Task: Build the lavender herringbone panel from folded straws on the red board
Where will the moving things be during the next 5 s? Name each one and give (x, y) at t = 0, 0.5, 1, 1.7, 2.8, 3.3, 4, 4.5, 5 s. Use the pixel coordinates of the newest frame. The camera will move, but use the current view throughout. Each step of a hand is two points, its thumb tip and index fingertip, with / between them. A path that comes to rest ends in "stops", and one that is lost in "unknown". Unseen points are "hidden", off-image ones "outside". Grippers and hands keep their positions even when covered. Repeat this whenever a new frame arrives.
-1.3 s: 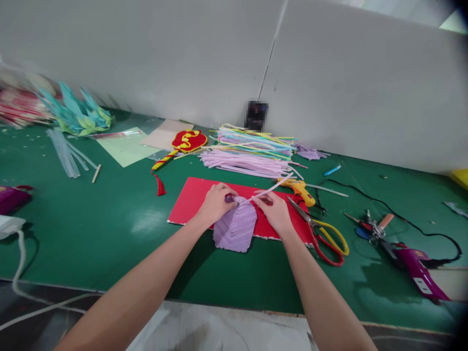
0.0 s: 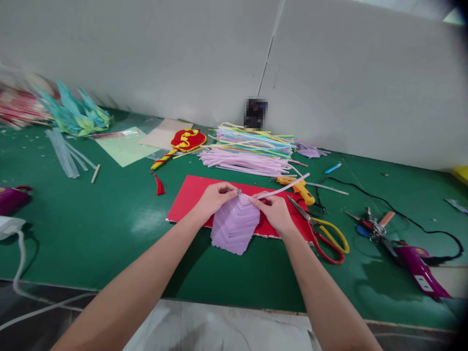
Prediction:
lavender straw strip: (282, 189) (282, 189) (282, 190) (282, 190) (284, 188) (284, 189) (282, 189) (280, 188) (271, 180)
left hand: (238, 192)/(237, 193) (239, 192)/(239, 190) (239, 192)/(240, 193) (238, 193)/(240, 184) (237, 183)/(242, 189) (243, 195)/(239, 198) (245, 198)/(239, 198) (246, 202)/(240, 203) (243, 198)/(236, 199)
right hand: (252, 199)/(250, 199) (252, 199)/(250, 200) (252, 199)/(250, 200) (252, 200)/(250, 200) (252, 199)/(250, 200) (253, 199)/(251, 200) (252, 199)/(250, 198) (255, 196)/(251, 197) (319, 235)/(322, 227)

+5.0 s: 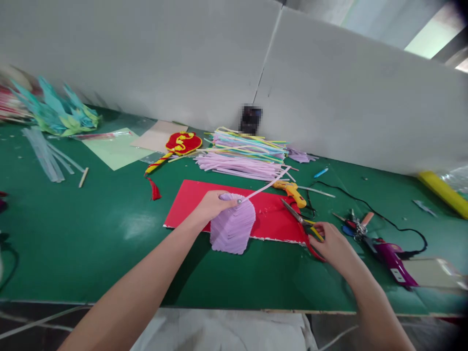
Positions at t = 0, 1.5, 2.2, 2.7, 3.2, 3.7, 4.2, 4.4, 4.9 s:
lavender herringbone panel: (233, 223) (235, 232) (235, 233) (234, 235) (233, 235) (233, 234) (231, 223) stops
lavender straw strip: (268, 185) (280, 191) (281, 195) (281, 197) (276, 199) (267, 190) stops
scissors with red and yellow handles: (309, 228) (288, 231) (286, 229) (284, 229) (284, 232) (290, 227) (315, 227) (315, 228) (309, 223)
left hand: (241, 202)/(233, 204) (244, 207)/(240, 208) (246, 209)/(241, 212) (244, 209)/(241, 211) (244, 211)/(241, 212) (244, 209)/(240, 210) (242, 202)/(236, 203) (237, 198)/(235, 194) (224, 199)/(227, 194)
right hand: (311, 235)/(313, 228) (276, 234)/(290, 237) (274, 235)/(289, 236) (272, 235)/(290, 235) (270, 234)/(289, 238) (278, 231)/(294, 236) (318, 234)/(318, 227) (320, 231)/(320, 226) (287, 186)/(293, 191)

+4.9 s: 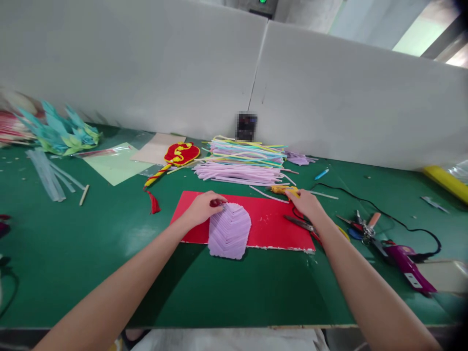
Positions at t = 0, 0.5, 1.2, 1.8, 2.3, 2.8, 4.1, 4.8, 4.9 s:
yellow hot glue gun: (291, 193) (306, 179) (261, 196) (260, 197) (260, 197) (253, 199) stops
left hand: (224, 208)/(227, 203) (224, 209)/(228, 205) (229, 215)/(232, 213) (229, 215)/(229, 210) (229, 219)/(226, 213) (229, 219)/(224, 209) stops
right hand: (288, 191)/(294, 195) (306, 181)/(314, 185) (254, 207)/(267, 203) (255, 210)/(269, 204) (258, 211)/(267, 202) (257, 212)/(262, 203) (259, 214)/(262, 205) stops

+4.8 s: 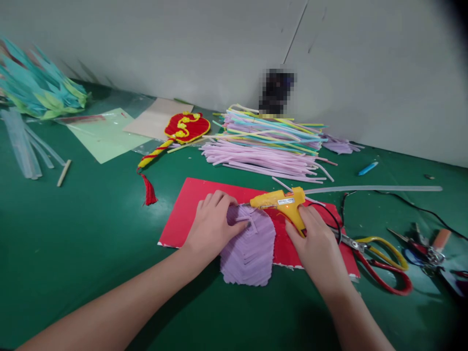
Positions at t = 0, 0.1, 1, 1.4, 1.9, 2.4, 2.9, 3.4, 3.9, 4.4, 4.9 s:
yellow hot glue gun: (284, 204) (284, 204) (289, 207) (291, 207) (296, 208) (301, 208) (303, 207) (328, 194) (327, 198) stops
left hand: (245, 222)/(238, 208) (245, 222)/(238, 208) (246, 222)/(238, 208) (246, 221)/(238, 209) (245, 222)/(237, 208) (245, 221)/(237, 208) (245, 222)/(237, 208) (246, 221)/(237, 208) (244, 221)/(238, 207) (243, 221)/(238, 208) (242, 226)/(236, 218)
right hand: (289, 222)/(290, 209) (290, 222)/(291, 209) (296, 225)/(296, 210) (298, 226)/(299, 210) (303, 226)/(303, 212) (305, 227)/(308, 213) (307, 225)/(310, 212) (317, 209)/(327, 211) (323, 201)/(339, 196) (260, 239)/(250, 230) (260, 234)/(251, 232)

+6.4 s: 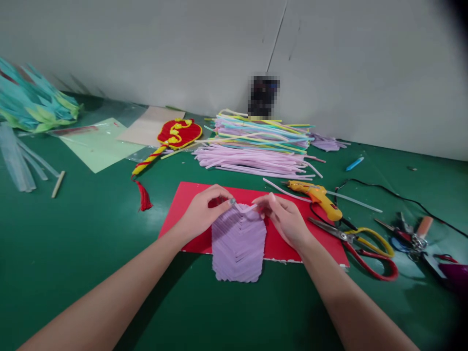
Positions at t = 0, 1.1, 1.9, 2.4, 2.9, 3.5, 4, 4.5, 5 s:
left hand: (232, 201)/(233, 204) (231, 203)/(232, 205) (236, 217)/(237, 199) (251, 247)/(244, 214) stops
right hand: (267, 197)/(253, 205) (251, 206)/(252, 207) (251, 206)/(252, 207) (251, 206)/(251, 207) (251, 205)/(251, 207) (260, 202)/(256, 202) (257, 232)/(248, 215) stops

